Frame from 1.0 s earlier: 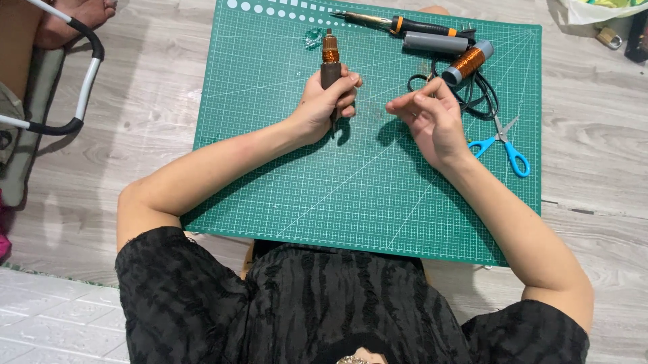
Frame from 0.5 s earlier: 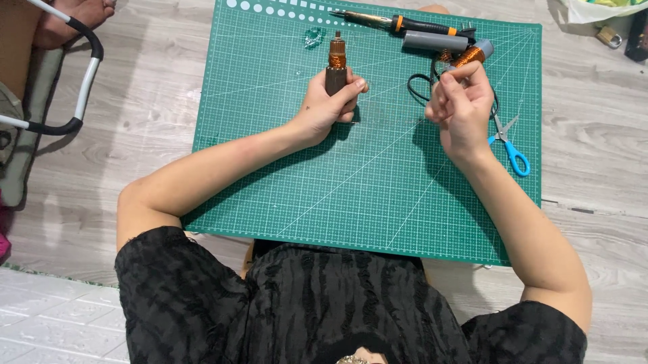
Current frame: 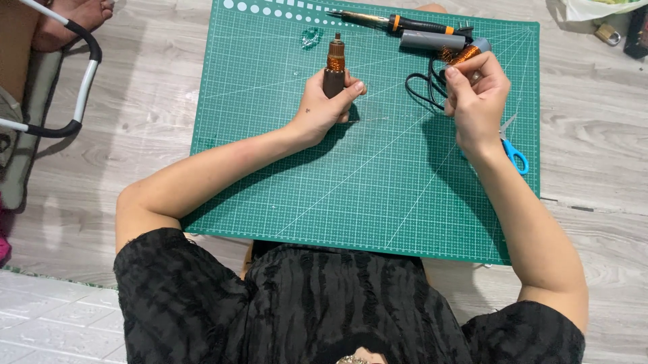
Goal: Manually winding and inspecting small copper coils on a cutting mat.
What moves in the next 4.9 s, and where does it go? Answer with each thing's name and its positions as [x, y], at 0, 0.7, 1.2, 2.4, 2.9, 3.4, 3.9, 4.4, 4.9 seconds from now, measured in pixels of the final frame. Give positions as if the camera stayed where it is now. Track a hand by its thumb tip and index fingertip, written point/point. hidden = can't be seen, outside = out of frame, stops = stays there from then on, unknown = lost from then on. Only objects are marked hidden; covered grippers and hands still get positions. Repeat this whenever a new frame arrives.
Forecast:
brown cylindrical tool wound with copper wire: [334, 73] [338, 76] [340, 79] [342, 84] [343, 85] [344, 84] [337, 77] [335, 74] [325, 78]
left hand: [361, 88]/[351, 81] [364, 90]/[356, 86] [369, 98]/[360, 94] [369, 100]/[357, 96] [373, 104]/[359, 97] [370, 106]/[358, 98] [367, 91]/[353, 89] [352, 69]/[348, 90] [335, 55]/[348, 47]
right hand: [450, 67]/[458, 73] [418, 91]/[430, 68] [391, 102]/[386, 97] [382, 111]/[377, 118] [406, 104]/[385, 103] [416, 101]/[393, 99] [421, 100]/[400, 97] [412, 105]/[395, 103] [402, 110]/[393, 110]

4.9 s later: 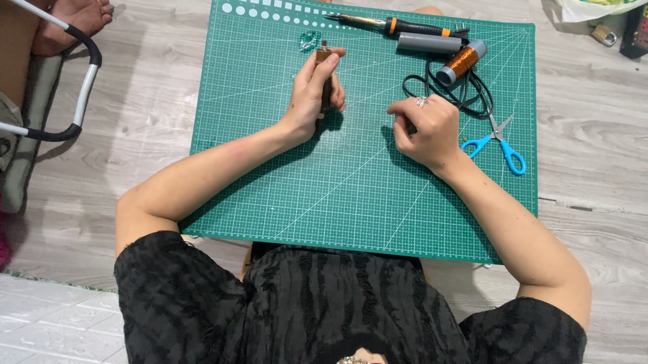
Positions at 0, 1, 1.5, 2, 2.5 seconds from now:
brown cylindrical tool wound with copper wire: [325, 81] [269, 50] [335, 104] [354, 156] [357, 147]
left hand: [334, 59]/[348, 50] [273, 17]/[277, 26] [349, 96]/[348, 105] [369, 180]/[364, 141] [368, 119]/[373, 109]
right hand: [402, 113]/[392, 112] [465, 72]/[477, 43] [463, 66]/[460, 57] [408, 94]/[409, 87] [387, 115]/[380, 94]

